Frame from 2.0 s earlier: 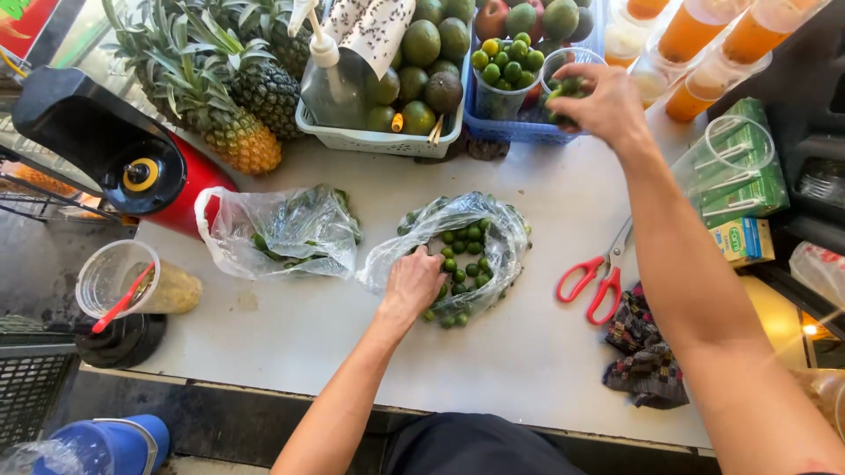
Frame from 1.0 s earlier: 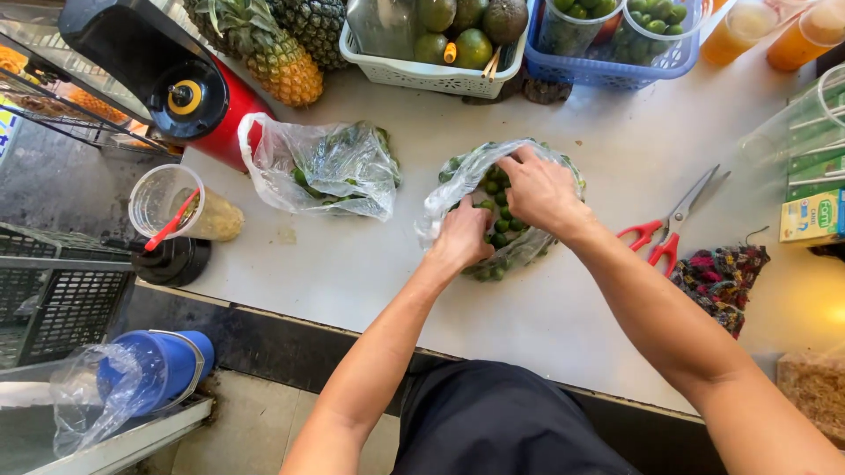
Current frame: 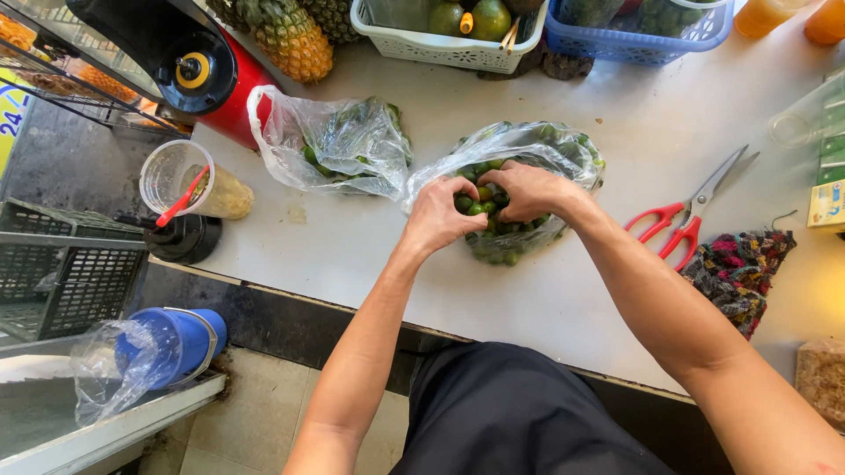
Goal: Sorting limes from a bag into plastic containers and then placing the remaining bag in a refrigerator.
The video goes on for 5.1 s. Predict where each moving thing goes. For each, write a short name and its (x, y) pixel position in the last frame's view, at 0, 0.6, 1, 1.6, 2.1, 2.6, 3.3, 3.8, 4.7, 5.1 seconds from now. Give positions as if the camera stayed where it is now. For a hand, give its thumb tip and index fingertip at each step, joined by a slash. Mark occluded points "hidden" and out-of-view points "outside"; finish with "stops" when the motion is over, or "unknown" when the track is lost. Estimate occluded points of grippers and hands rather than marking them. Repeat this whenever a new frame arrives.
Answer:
handful of small green limes: hidden hidden hidden (568, 142) outside hidden hidden hidden hidden hidden
handful of small green limes: (467, 202) (459, 210) (457, 202) (476, 180) (530, 140) outside outside hidden hidden hidden
left hand: (482, 220)/(473, 199) (473, 227)/(465, 208) (477, 212)/(475, 198) (485, 176)/(488, 165) (544, 139)/(540, 128) outside outside outside (473, 160)/(465, 157) (524, 166)/(522, 154)
right hand: (501, 219)/(483, 183) (479, 223)/(476, 201) (488, 241)/(473, 207) (554, 152)/(539, 139) outside outside outside (689, 82)/(680, 77) (601, 133)/(608, 113) (514, 193)/(509, 177)

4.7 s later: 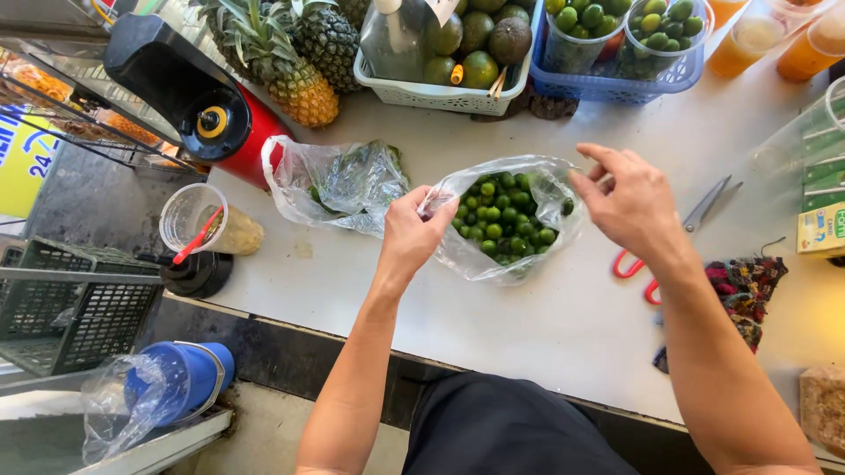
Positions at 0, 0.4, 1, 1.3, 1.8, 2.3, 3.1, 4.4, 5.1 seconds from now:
handful of small green limes: hidden hidden hidden (495, 238) (494, 225) (498, 228) outside (672, 0) outside
left hand: (455, 201)/(449, 198) (506, 205)/(504, 193) (491, 260)/(479, 220) (491, 267)/(477, 222) (492, 254)/(502, 209) (484, 235)/(499, 212) (539, 226)/(547, 218) (536, 206)/(541, 196) (528, 136)/(540, 127)
right hand: (571, 175)/(577, 157) (500, 228)/(495, 213) (510, 262)/(513, 201) (498, 268)/(509, 211) (498, 259)/(479, 215) (506, 215)/(493, 216) outside (645, 30)/outside (624, 49)/(613, 34)

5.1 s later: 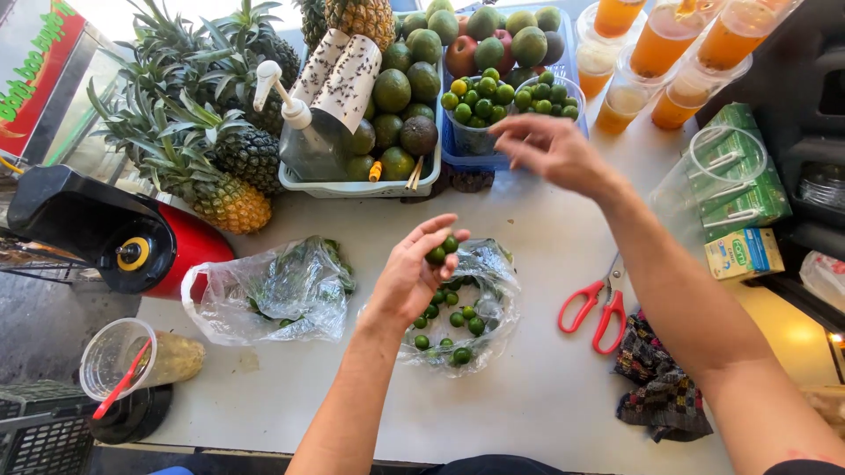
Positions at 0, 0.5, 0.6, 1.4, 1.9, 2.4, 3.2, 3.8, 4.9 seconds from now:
left hand: (440, 232)/(452, 219) (484, 165)/(473, 142) (478, 159)/(468, 140) (479, 147)/(498, 140) (467, 183)/(490, 171) (438, 310)/(449, 323) (506, 410)/(501, 388) (441, 362)/(425, 344) (436, 365)/(429, 346)
right hand: (508, 145)/(497, 132) (505, 173)/(491, 161) (530, 136)/(523, 126) (526, 153)/(524, 135) (579, 90)/(584, 83) (482, 257)/(476, 250) (467, 338)/(455, 313) (444, 332)/(438, 310) (449, 352)/(437, 338)

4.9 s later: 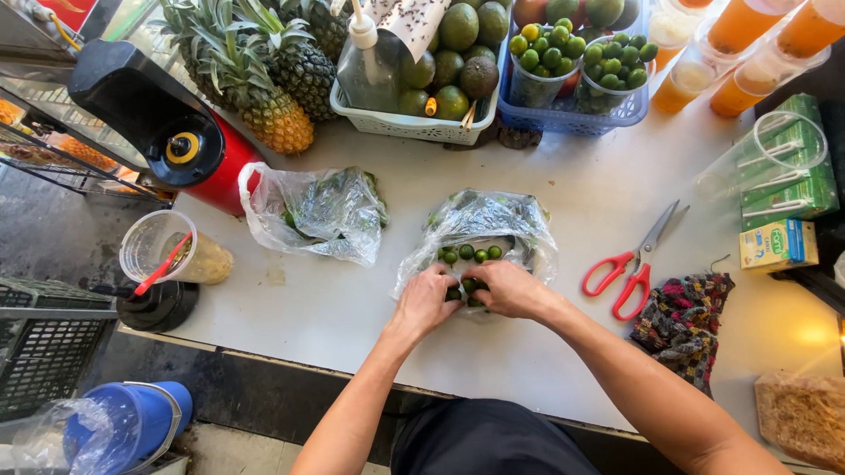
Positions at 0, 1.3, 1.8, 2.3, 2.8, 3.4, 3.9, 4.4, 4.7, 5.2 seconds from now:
handful of small green limes: hidden (500, 269) (609, 96) (629, 40) (648, 42) hidden hidden hidden hidden hidden
handful of small green limes: hidden (459, 256) (462, 244) (455, 239) (460, 239) (513, 200) (561, 147) (536, 146) (557, 133) (527, 141)
left hand: (461, 305)/(456, 287) (467, 257)/(466, 244) (470, 233)/(473, 224) (462, 229)/(467, 224) (466, 228)/(471, 223) (519, 180)/(525, 187) (566, 119)/(576, 129) (537, 125)/(544, 132) (560, 105)/(563, 114) (527, 114)/(544, 121)
right hand: (477, 295)/(465, 280) (505, 287)/(489, 273) (590, 112)/(592, 90) (618, 47)/(629, 22) (645, 51)/(649, 31) (645, 44)/(649, 36) (586, 110)/(578, 104) (623, 73)/(632, 59) (586, 108)/(587, 92) (566, 70)/(581, 52)

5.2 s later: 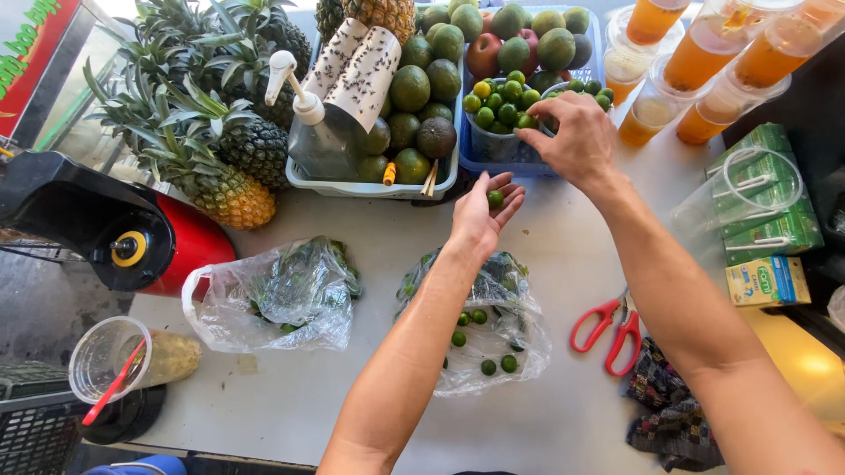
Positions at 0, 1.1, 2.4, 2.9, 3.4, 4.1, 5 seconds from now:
clear plastic bag of limes: (478, 323) (478, 323) (478, 323) (478, 323) (453, 327) (422, 369) (422, 369)
translucent handled bag of limes: (277, 296) (277, 296) (277, 296) (277, 296) (277, 296) (277, 296) (278, 322)
handful of small green limes: (494, 199) (510, 184) hidden hidden hidden hidden hidden
left hand: (490, 173)/(509, 176) (507, 178)/(503, 183) (460, 220)/(480, 218) (414, 324)/(377, 298) (373, 314)/(376, 314) (221, 317)/(203, 327) (193, 379)/(188, 329)
right hand: (522, 133)/(535, 113) (566, 109)/(575, 102) (609, 76)/(612, 74) (553, 216)/(556, 207) (542, 285)/(535, 284) (420, 333)/(415, 315) (316, 317)/(297, 273)

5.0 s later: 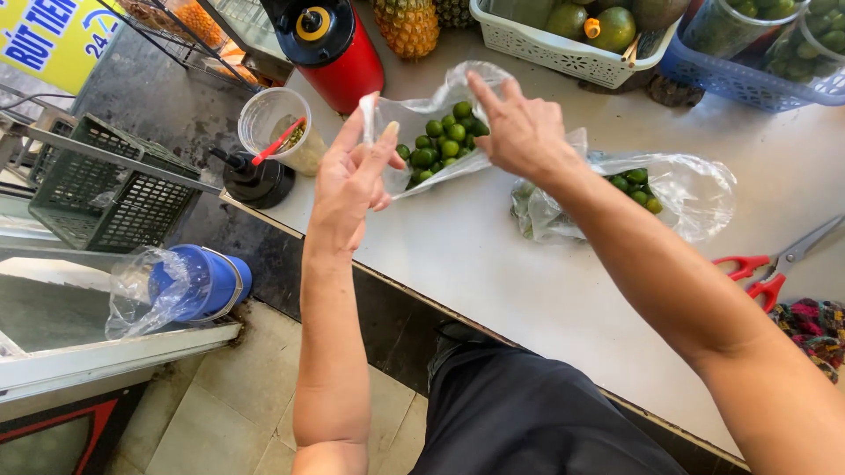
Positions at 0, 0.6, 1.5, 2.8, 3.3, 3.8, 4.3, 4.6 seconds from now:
clear plastic bag of limes: (627, 195) (627, 195) (627, 195) (625, 175) (635, 175) (659, 175) (630, 216) (613, 219)
translucent handled bag of limes: (440, 137) (457, 144) (544, 111) (627, 163) (636, 172) (677, 157) hidden hidden
left hand: (395, 132)/(387, 95) (469, 186)/(419, 114) (434, 72)/(427, 73) (559, 150)/(556, 91) (573, 101)/(570, 101) outside/(720, 29) (655, 111)/(658, 134) (625, 187)/(609, 164)
right hand: (472, 149)/(466, 99) (509, 97)/(505, 77) (657, 7)/(632, 36) (622, 137)/(612, 146) (713, 212)/(773, 195) (732, 193)/(793, 203) (687, 122)/(667, 131) (648, 130)/(631, 145)

